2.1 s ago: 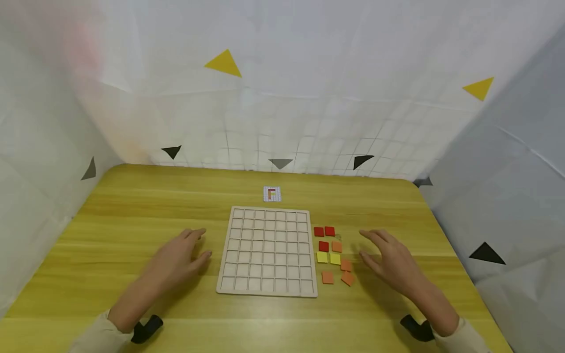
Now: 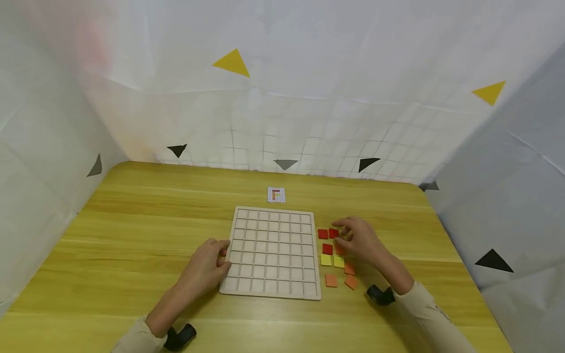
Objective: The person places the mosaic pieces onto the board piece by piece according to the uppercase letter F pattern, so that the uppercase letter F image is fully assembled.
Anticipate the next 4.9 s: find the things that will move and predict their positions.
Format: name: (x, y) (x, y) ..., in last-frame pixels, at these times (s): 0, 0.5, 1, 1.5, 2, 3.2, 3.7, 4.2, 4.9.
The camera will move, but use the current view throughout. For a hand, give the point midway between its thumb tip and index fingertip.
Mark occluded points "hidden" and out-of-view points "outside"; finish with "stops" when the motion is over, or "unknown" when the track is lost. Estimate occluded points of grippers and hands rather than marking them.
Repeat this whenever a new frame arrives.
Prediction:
red square tile: (334, 233) (333, 233) (336, 233) (335, 231) (328, 228) (306, 223) (300, 221) (291, 221) (283, 220)
right hand: (340, 233) (337, 235) (338, 235) (337, 232) (331, 230) (309, 226) (303, 223) (294, 223) (286, 222)

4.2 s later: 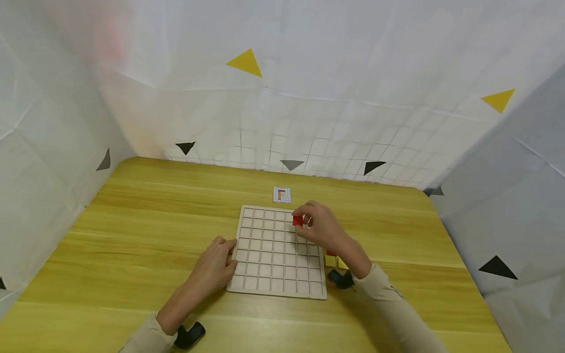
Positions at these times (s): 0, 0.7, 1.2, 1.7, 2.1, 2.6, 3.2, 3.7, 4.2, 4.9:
red square tile: (298, 221) (289, 219) (282, 220) (276, 221) (273, 221) (270, 222) stops
right hand: (300, 223) (292, 222) (285, 223) (280, 223) (276, 223) (273, 224) (272, 224) (272, 225) (274, 223) (290, 220)

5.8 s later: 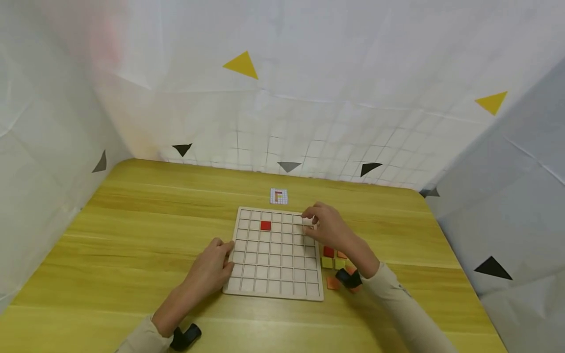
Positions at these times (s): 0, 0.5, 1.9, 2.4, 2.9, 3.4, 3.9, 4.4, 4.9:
red square tile: hidden hidden (325, 236) (324, 235) (325, 231) (320, 229) (313, 229) (309, 227) (304, 227)
right hand: (308, 224) (316, 226) (326, 238) (326, 237) (326, 233) (320, 232) (315, 231) (310, 229) (305, 229)

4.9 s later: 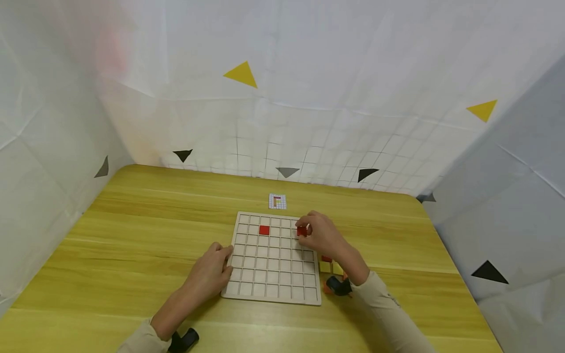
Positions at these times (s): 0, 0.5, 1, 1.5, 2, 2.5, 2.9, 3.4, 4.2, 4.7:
red square tile: (302, 231) (297, 231) (292, 231) (286, 230) (282, 228) (279, 229) (276, 229) stops
right hand: (303, 233) (299, 233) (294, 233) (288, 233) (284, 231) (280, 231) (277, 231) (277, 232) (277, 232) (283, 227)

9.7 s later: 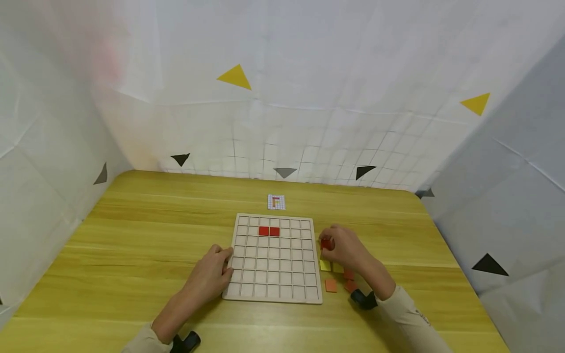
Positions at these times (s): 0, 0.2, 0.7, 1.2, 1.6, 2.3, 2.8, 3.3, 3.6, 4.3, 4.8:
red square tile: (327, 244) (326, 243) (319, 241) (315, 238) (310, 236) (302, 234) (297, 233) (292, 231) (290, 231) (287, 231) (285, 231)
right hand: (327, 247) (326, 245) (320, 243) (315, 240) (311, 239) (303, 237) (299, 235) (295, 234) (292, 233) (288, 234) (287, 233)

